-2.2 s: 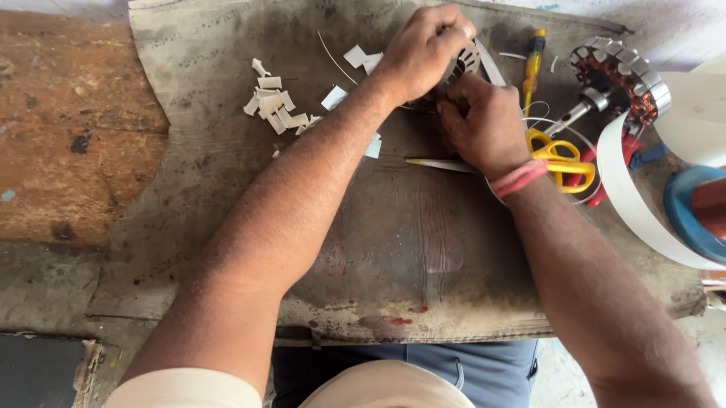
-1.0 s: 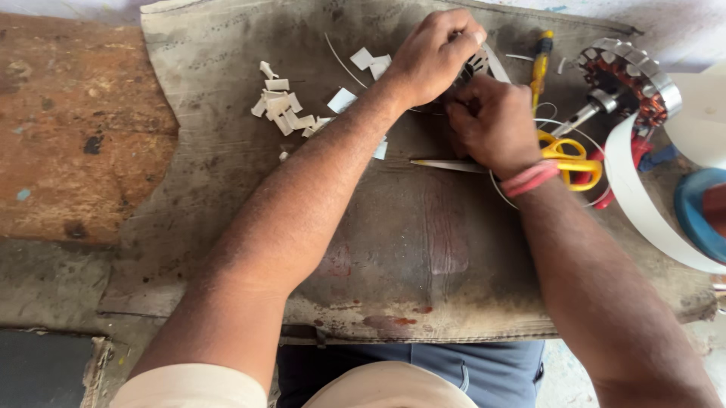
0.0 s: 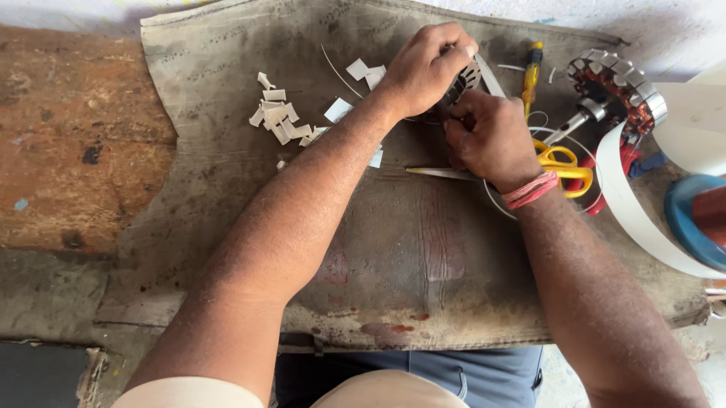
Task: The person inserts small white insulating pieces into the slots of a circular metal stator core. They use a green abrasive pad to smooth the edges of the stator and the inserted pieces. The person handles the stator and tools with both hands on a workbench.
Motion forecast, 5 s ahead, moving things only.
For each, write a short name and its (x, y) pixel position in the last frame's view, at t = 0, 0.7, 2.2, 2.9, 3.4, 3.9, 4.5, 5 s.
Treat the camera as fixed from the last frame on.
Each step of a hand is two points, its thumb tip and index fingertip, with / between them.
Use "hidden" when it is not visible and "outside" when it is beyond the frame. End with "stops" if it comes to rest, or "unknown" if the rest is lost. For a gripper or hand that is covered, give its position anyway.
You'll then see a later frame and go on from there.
green and brown abrasive pad: (446, 113) (444, 112) (485, 116) (471, 109) (462, 123) hidden hidden hidden
right hand: (443, 119)/(447, 120) (440, 115)/(446, 113) (495, 120)/(495, 101) (477, 119)/(481, 97) (460, 112)/(461, 95) (460, 106)/(458, 98) (454, 120)/(450, 114) (450, 121)/(453, 106)

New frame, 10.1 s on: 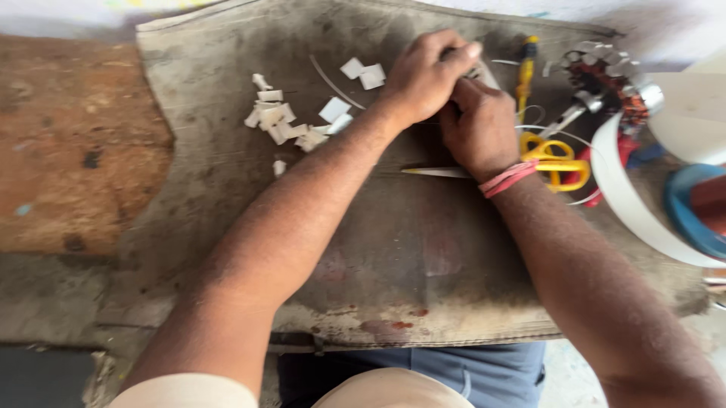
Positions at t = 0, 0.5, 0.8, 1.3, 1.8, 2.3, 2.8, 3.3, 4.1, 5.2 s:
green and brown abrasive pad: hidden (455, 137) (449, 135) (447, 133) (464, 133) (478, 113) (474, 93) (461, 102) (458, 98) (469, 123)
left hand: (475, 48)/(465, 56) (474, 39)/(463, 53) (476, 42)/(465, 55) (473, 39)/(464, 54) (472, 42)/(463, 50) (456, 44)/(460, 34) (462, 51)/(465, 33) (466, 54)/(466, 30) (473, 60)/(474, 32) (483, 68)/(489, 36)
right hand: (447, 102)/(447, 92) (446, 111)/(447, 111) (448, 111)/(446, 107) (455, 106)/(453, 105) (464, 122)/(462, 121) (495, 117)/(499, 92) (497, 84)/(504, 79) (473, 98)/(478, 88) (459, 106)/(463, 89) (461, 109)/(466, 103)

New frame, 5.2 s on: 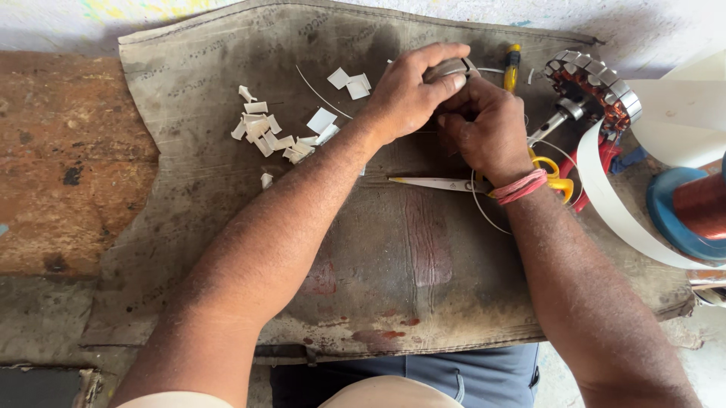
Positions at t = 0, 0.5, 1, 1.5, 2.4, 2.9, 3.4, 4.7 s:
slotted circular metal stator core: (450, 84) (432, 87) (436, 89) (441, 87) (449, 82) (449, 86) (451, 84) (458, 83)
green and brown abrasive pad: (450, 131) (487, 61) (479, 114) (453, 106) (447, 115) (439, 115) hidden hidden
left hand: (462, 77)/(467, 46) (437, 62)/(436, 43) (450, 61)/(448, 38) (444, 47)/(444, 38) (453, 61)/(451, 41) (456, 65)/(456, 44) (454, 67)/(455, 49) (460, 67)/(463, 52)
right hand: (443, 118)/(447, 112) (531, 107)/(515, 52) (481, 105)/(485, 110) (461, 116)/(466, 103) (440, 118)/(436, 107) (440, 129)/(444, 123) (436, 120)/(435, 118) (438, 116)/(435, 112)

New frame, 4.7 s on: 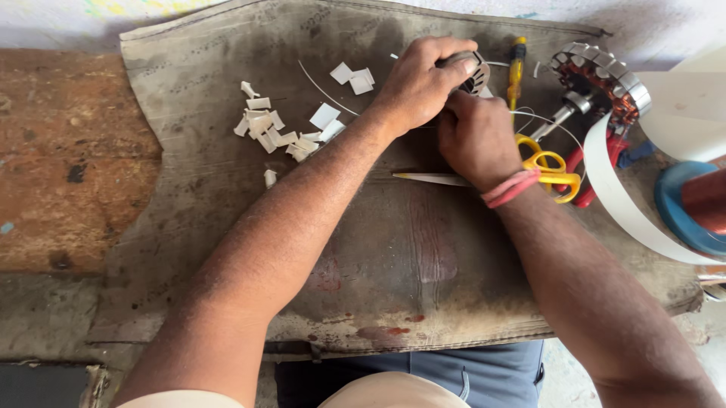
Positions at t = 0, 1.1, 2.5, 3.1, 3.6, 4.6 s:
slotted circular metal stator core: (463, 82) (454, 85) (457, 85) (466, 79) (459, 84) (446, 86)
left hand: (465, 65)/(467, 50) (464, 67)/(466, 50) (464, 66)/(467, 51) (470, 63)/(474, 46) (467, 66)/(470, 47) (460, 49)/(460, 30)
right hand: (443, 114)/(439, 111) (443, 113)/(441, 111) (445, 117)/(442, 115) (449, 116)/(446, 114) (449, 119)/(444, 116) (513, 109)/(510, 105)

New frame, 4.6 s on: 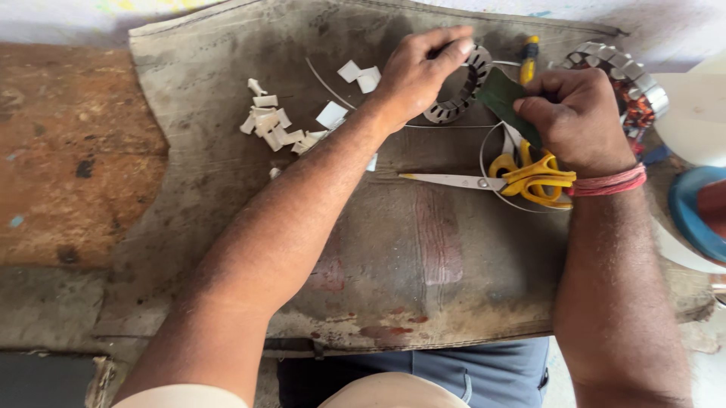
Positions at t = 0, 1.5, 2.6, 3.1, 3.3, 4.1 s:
slotted circular metal stator core: (456, 84) (463, 84) (471, 83) (466, 83) (470, 82) (464, 83)
green and brown abrasive pad: (506, 100) (456, 114) hidden hidden hidden hidden
left hand: (471, 46)/(473, 27) (473, 46)/(474, 38) (475, 59)/(481, 49) stops
right hand: (525, 109)/(521, 105) (456, 122)/(460, 117) (447, 114)/(447, 108) stops

